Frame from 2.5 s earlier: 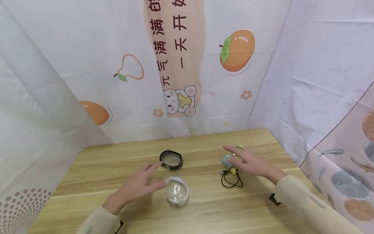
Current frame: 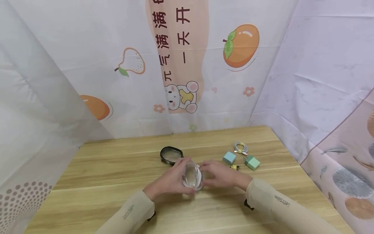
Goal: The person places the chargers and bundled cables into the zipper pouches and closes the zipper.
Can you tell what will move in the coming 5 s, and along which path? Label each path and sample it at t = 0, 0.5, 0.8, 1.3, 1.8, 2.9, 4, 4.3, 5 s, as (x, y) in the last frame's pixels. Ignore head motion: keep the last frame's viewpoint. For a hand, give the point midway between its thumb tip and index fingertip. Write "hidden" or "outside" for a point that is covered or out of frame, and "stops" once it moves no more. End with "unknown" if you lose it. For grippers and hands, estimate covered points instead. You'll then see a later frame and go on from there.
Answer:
left hand: (192, 175) (197, 174) (197, 174) (196, 174) (195, 174) (186, 173) (184, 174) stops

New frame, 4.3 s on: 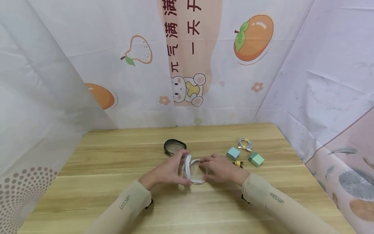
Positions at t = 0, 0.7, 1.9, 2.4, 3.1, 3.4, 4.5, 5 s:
right hand: (200, 174) (200, 174) (200, 172) (203, 166) (234, 144) (241, 146) (243, 150) (244, 150)

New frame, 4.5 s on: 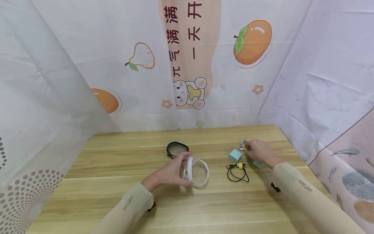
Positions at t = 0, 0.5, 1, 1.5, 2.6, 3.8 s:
coiled white cable with yellow tie: (244, 146) (244, 145) (244, 145) (243, 145) (234, 142) (199, 170)
right hand: (245, 152) (246, 151) (246, 151) (247, 150) (235, 144) (203, 173)

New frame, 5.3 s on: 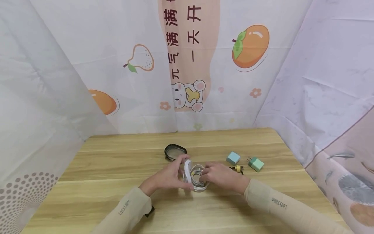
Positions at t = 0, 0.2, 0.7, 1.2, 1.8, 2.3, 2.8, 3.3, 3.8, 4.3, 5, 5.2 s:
light blue charger: (233, 159) (233, 159) (233, 159) (233, 159) (233, 159) (232, 159) (231, 158) (231, 157) (230, 157) (227, 156) (216, 160) (210, 165)
right hand: (202, 184) (202, 183) (202, 184) (200, 182) (219, 158) (232, 157) (230, 159) (230, 159) (229, 158) (227, 157) (213, 162) (208, 167)

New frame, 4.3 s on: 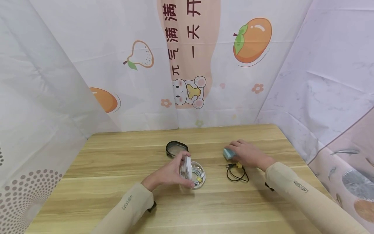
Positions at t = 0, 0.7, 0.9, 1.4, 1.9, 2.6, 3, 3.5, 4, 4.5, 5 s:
light blue charger: (228, 153) (217, 157) (211, 162) (201, 167) (198, 171) (198, 172) (198, 172) (198, 172) (196, 171) (196, 171) (198, 167)
right hand: (228, 154) (215, 159) (209, 164) (198, 170) (194, 173) (194, 175) (196, 174) (198, 176) (199, 172) (199, 164) (199, 169)

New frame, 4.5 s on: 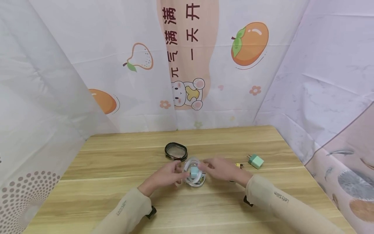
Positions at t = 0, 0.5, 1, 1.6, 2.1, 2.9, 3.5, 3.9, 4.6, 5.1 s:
clear round pouch with white zipper: (195, 173) (196, 173) (196, 173) (195, 175) (194, 173) (191, 164) (190, 164) (190, 163) (188, 161) (184, 152)
coiled white cable with yellow tie: (197, 179) (197, 178) (196, 178) (196, 180) (195, 178) (192, 171) (194, 169) (193, 168) (192, 163) (189, 151)
light blue charger: (195, 172) (197, 168) (196, 168) (195, 170) (193, 168) (191, 163) (190, 162) (188, 162) (187, 159) (182, 153)
left hand: (185, 172) (190, 174) (191, 177) (191, 172) (193, 170) (192, 163) (192, 162) (191, 161) (189, 158) (182, 150)

